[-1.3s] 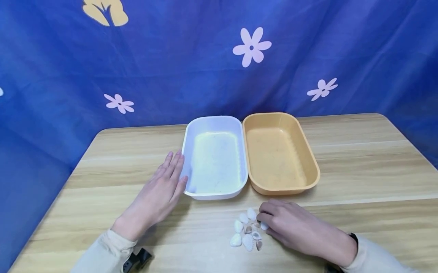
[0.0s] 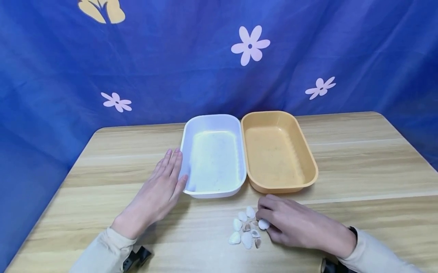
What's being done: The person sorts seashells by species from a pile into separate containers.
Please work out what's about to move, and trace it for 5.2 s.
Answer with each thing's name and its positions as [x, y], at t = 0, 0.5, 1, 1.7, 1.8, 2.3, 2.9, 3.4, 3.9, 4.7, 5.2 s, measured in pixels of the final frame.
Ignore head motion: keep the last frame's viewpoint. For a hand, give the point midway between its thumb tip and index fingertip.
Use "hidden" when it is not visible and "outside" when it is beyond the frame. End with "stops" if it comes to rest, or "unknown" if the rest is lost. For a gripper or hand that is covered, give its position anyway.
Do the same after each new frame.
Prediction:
white seashell: [264, 224] [260, 222] [246, 219] [227, 194] [225, 191] [215, 183] [211, 171] [206, 170] [202, 175] stops
right hand: [253, 225] [249, 224] [234, 222] [213, 196] [211, 193] [202, 186] [199, 172] [192, 171] [185, 174] [211, 197] [230, 244]

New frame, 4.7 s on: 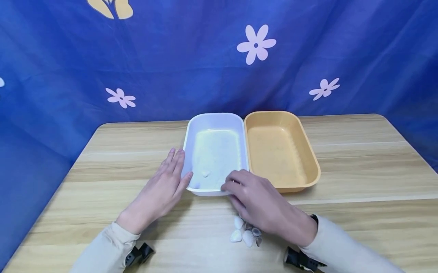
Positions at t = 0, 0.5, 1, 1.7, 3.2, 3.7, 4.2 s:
right hand: [215, 195] [232, 242] [233, 241] [237, 242] [239, 245] [236, 242] [229, 242]

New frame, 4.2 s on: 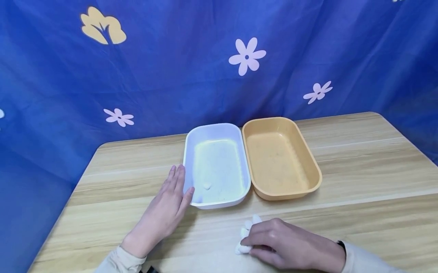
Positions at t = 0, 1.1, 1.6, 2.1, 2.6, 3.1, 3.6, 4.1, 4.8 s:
white seashell: [245, 248] [255, 240] [261, 243] [251, 238] [236, 215] [227, 194] [230, 189] [225, 186] [218, 182]
right hand: [234, 254] [241, 248] [246, 248] [235, 245] [219, 218] [212, 198] [208, 191] [208, 187] [203, 184]

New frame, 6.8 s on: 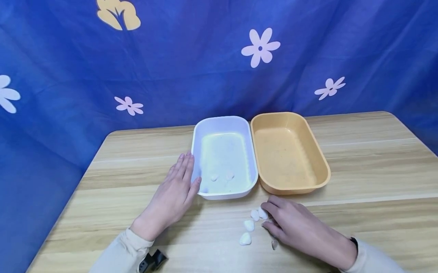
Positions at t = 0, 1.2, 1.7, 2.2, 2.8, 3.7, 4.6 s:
white seashell: [263, 213] [265, 214] [266, 217] [264, 213] [260, 219] [257, 235] [244, 219]
right hand: [254, 220] [253, 217] [258, 219] [254, 218] [249, 223] [245, 238] [230, 219]

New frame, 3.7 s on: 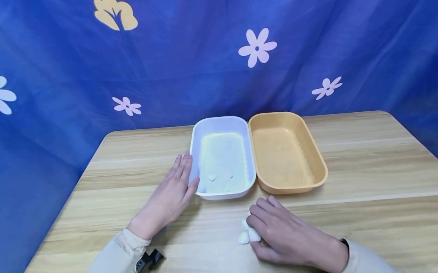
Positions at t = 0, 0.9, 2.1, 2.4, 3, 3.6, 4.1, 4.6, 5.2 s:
white seashell: [254, 234] [241, 218] [225, 176] [225, 160] [218, 152] [221, 160] stops
right hand: [242, 237] [227, 219] [212, 175] [213, 161] [211, 153] [209, 154] [216, 158] [222, 173] [232, 192]

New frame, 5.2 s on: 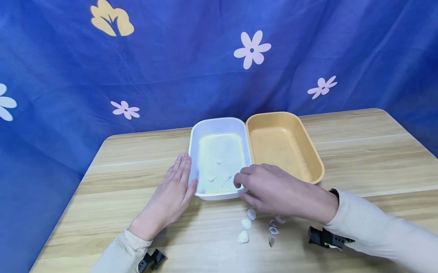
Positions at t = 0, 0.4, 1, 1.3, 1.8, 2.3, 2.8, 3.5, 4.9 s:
white seashell: [251, 215] [251, 215] [251, 215] [251, 213] [251, 214] [251, 215] [253, 217] [256, 224] [256, 225]
right hand: [230, 192] [232, 200] [234, 210] [236, 213] [240, 217] [239, 218] [241, 220] [248, 226] [245, 232]

